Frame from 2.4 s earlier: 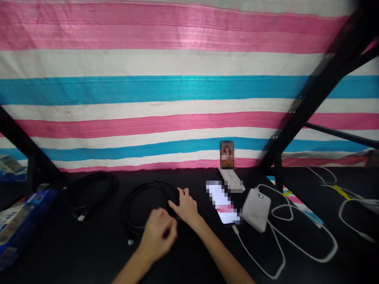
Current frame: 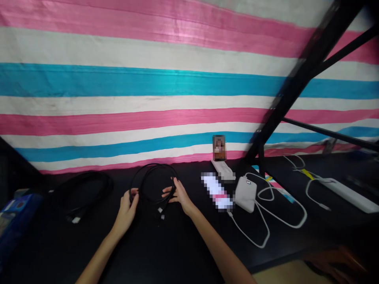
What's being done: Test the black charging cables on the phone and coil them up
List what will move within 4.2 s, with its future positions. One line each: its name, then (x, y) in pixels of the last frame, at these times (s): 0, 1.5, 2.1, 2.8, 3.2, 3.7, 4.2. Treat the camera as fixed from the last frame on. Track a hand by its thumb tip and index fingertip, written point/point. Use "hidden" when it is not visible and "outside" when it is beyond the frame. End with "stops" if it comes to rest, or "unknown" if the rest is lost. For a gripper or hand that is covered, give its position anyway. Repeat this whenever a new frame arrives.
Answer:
black charging cable: (153, 186) (155, 195) (145, 193) (152, 187) (154, 182) stops
black charging cable: (85, 194) (85, 194) (85, 194) (85, 194) (85, 194) (79, 196) (61, 181)
left hand: (138, 195)/(137, 190) (141, 197)/(143, 200) (128, 190)/(126, 208) (144, 196)/(144, 190) (143, 197)/(141, 190) (105, 195)/(100, 188) (61, 180)/(66, 179)
right hand: (175, 178)/(170, 178) (176, 178)/(172, 184) (147, 206)/(142, 209) (159, 194)/(161, 189) (164, 188)/(166, 182) (179, 187)/(178, 180) (176, 189)/(173, 184)

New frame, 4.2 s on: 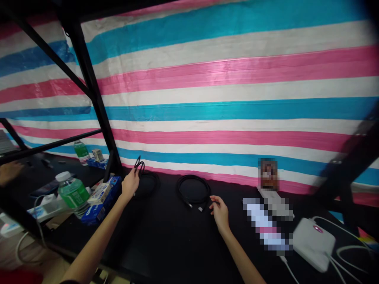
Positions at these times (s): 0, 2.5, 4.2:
black charging cable: (138, 171) (187, 225) (186, 216)
left hand: (139, 170)/(139, 171) (158, 217)/(155, 225) (136, 216)/(138, 223)
right hand: (214, 203)/(211, 198) (204, 203)/(198, 200) (244, 196)/(238, 195)

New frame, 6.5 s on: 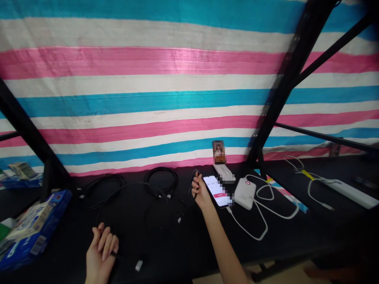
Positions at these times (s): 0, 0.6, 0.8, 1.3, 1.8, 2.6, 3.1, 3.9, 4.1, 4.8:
black charging cable: (151, 207) (153, 206) (151, 206) (150, 214) (161, 220) (164, 224) (151, 213) (159, 207) (158, 204) (164, 183)
left hand: (99, 226)/(103, 227) (101, 228)/(100, 229) (102, 228)/(98, 231) (88, 235)/(83, 241) (114, 226)/(115, 226) (146, 218)/(144, 215) (136, 204)/(131, 195) (135, 201)/(139, 210) (129, 194)/(134, 205) (158, 186)/(156, 191)
right hand: (200, 174)/(196, 174) (190, 176)/(187, 178) (188, 178)/(186, 181) (195, 175)/(194, 175) (177, 186)/(173, 185) (166, 210)/(163, 194) (171, 195)/(170, 199) (181, 186)/(176, 191) (178, 188)/(174, 195) (173, 185)/(171, 189)

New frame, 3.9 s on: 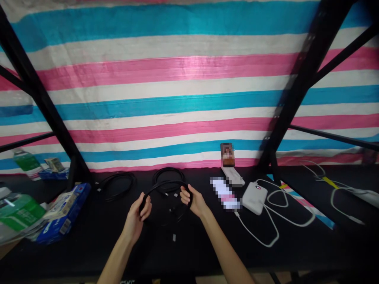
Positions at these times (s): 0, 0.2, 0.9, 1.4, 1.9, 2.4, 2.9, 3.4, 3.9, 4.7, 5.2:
black charging cable: (166, 202) (164, 199) (170, 181) (164, 175) (166, 177) stops
left hand: (145, 194)/(148, 203) (140, 187)/(143, 198) (165, 184)/(164, 189) (155, 176)/(156, 175) (154, 179)/(150, 178) (154, 184)/(151, 180) (154, 186)/(151, 182) (156, 186)/(152, 182) (156, 184)/(156, 185) (159, 187)/(153, 182) (158, 187)/(154, 184)
right hand: (187, 184)/(182, 189) (184, 186)/(180, 193) (180, 184)/(178, 188) (172, 180)/(176, 177) (177, 178)/(177, 180) (176, 182)/(179, 178) (176, 183)/(178, 177) (176, 181)/(179, 180) (176, 181)/(179, 177) (178, 184)/(181, 175) (182, 184)/(182, 181)

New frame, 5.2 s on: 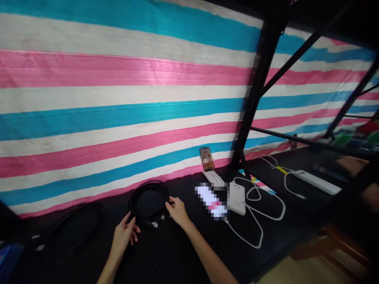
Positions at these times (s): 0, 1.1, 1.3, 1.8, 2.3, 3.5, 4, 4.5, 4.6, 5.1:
black charging cable: (71, 231) (71, 231) (71, 231) (71, 231) (71, 231) (74, 232) (84, 237) (85, 237) (85, 237) (87, 234)
left hand: (138, 216)/(131, 211) (124, 222)/(127, 222) (138, 229)/(139, 227) (173, 257)/(186, 229) (150, 231)/(156, 223) (109, 224)/(108, 216) (109, 226)/(107, 220) (112, 230)/(108, 220) (113, 230)/(109, 220) (114, 228)/(112, 221)
right hand: (166, 202)/(165, 198) (174, 197)/(171, 198) (172, 197)/(171, 198) (163, 206)/(159, 207) (166, 204)/(161, 205) (166, 206)/(162, 208) (163, 206)/(162, 207) (162, 208)/(160, 209) (162, 208)/(160, 209) (162, 210)/(158, 213)

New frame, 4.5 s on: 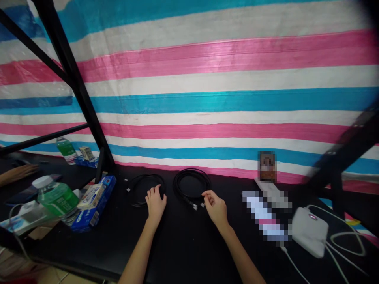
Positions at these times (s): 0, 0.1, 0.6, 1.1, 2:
left hand: (163, 194)/(160, 186) (163, 194)/(161, 186) (164, 193)/(162, 188) (162, 190)/(162, 185) (170, 192)/(172, 194)
right hand: (206, 196)/(203, 196) (206, 196)/(203, 197) (206, 198)/(201, 198) (209, 197)/(200, 197) (214, 194)/(211, 187)

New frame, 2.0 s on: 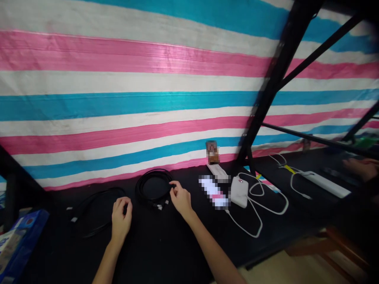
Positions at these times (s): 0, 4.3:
right hand: (174, 189)/(172, 183) (216, 154)/(215, 154)

